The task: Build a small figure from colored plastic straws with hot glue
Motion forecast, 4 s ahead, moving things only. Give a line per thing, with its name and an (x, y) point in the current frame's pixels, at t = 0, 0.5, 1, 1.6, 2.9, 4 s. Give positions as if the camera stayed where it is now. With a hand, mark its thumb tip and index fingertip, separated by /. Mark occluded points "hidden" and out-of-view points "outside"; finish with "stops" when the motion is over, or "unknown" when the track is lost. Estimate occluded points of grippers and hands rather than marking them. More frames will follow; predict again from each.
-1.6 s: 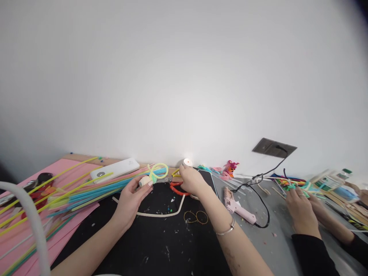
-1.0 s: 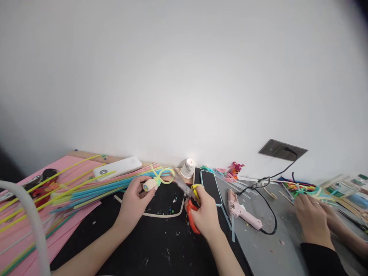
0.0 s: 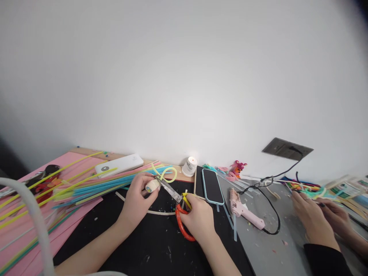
cream and green pipe-cleaner figure: (152, 185) (153, 186) (153, 186) (154, 186) (154, 188) (171, 201)
looped yellow pipe cleaner: (168, 174) (167, 175) (167, 174) (167, 174) (161, 189) (161, 189)
left hand: (158, 187)/(154, 184) (158, 188)/(153, 185) (157, 187)/(153, 185) (158, 189)/(155, 187) (159, 189)/(155, 187) (172, 207)/(174, 200)
right hand: (186, 210)/(186, 209) (185, 209)/(186, 206) (184, 209)/(186, 209) (183, 209)/(188, 212) (183, 209)/(185, 214) (176, 207)/(175, 199)

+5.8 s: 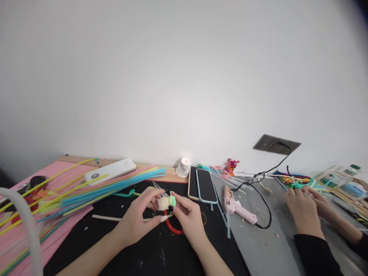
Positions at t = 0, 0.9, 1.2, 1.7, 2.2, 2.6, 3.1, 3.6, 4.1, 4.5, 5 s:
cream and green pipe-cleaner figure: (167, 202) (165, 205) (166, 208) (161, 206) (164, 206) (166, 209) (166, 211) (166, 210) (165, 210) (165, 207) (165, 207)
left hand: (162, 212)/(164, 194) (161, 207)/(166, 201) (161, 207)/(168, 200) (159, 200)/(164, 201) (159, 201)/(164, 200) (164, 208)/(170, 201) (165, 211)/(170, 203) (166, 211)/(171, 200) (165, 212)/(172, 200) (166, 210)/(169, 197) (165, 208)/(168, 196)
right hand: (171, 209)/(170, 193) (176, 202)/(171, 195) (180, 198)/(177, 189) (184, 195)/(187, 211) (179, 197)/(179, 206) (175, 202)/(176, 207) (173, 205)/(175, 206) stops

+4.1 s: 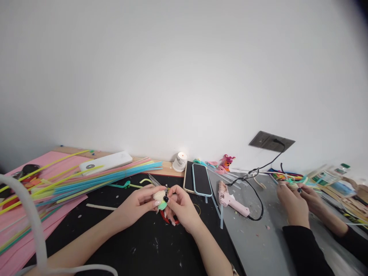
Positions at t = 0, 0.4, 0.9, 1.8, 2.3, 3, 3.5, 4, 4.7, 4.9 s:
left hand: (160, 201)/(167, 191) (161, 200)/(165, 188) (160, 198)/(164, 188) (160, 206)/(164, 195) (161, 202)/(159, 193) (160, 202)/(159, 195) (160, 202)/(159, 199) (159, 201)/(159, 197) (156, 201)/(157, 201) (157, 201)/(157, 201)
right hand: (166, 197)/(170, 198) (167, 197)/(170, 197) (166, 197)/(170, 197) (163, 201)/(168, 201) (168, 194)/(171, 194) (166, 195)/(163, 198) stops

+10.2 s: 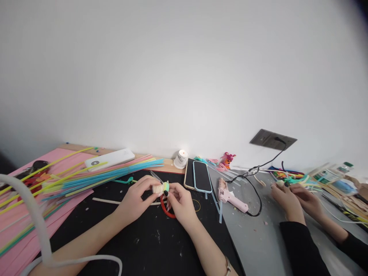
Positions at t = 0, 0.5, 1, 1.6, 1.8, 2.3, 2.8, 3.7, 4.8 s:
cream and green pipe-cleaner figure: (160, 189) (160, 189) (159, 193) (152, 183) (150, 180) (157, 189) (160, 191) (159, 195) hidden
left hand: (158, 191)/(160, 188) (159, 194)/(163, 183) (159, 199)/(166, 187) (159, 189)/(156, 177) (158, 185)/(154, 175) (162, 198)/(161, 183) (163, 198)/(164, 186) (164, 201)/(166, 191) unknown
right hand: (167, 193)/(164, 190) (169, 195)/(164, 184) (168, 199)/(164, 188) (180, 185)/(179, 195) (186, 182)/(182, 191) (172, 192)/(170, 186) (173, 192)/(169, 187) (171, 192)/(164, 194) (174, 200)/(169, 187)

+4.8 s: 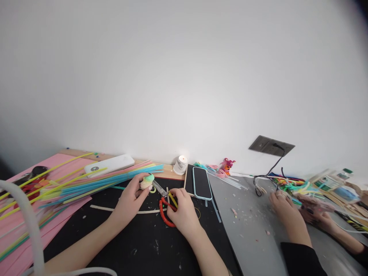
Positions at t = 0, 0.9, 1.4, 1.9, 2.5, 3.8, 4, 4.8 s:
cream and green pipe-cleaner figure: hidden (149, 185) (143, 180) (135, 173) (142, 179) (153, 197) (157, 194) (157, 194)
bent cream pipe cleaner: (143, 212) (143, 212) (143, 212) (137, 227) (184, 194) (174, 200) (172, 197) (167, 204)
right hand: (173, 207)/(169, 194) (177, 206)/(166, 197) (153, 215)/(145, 211) (160, 224)/(157, 224) (180, 201)/(184, 206) (174, 195)/(175, 189) (172, 197)/(172, 196) (176, 199)/(171, 194)

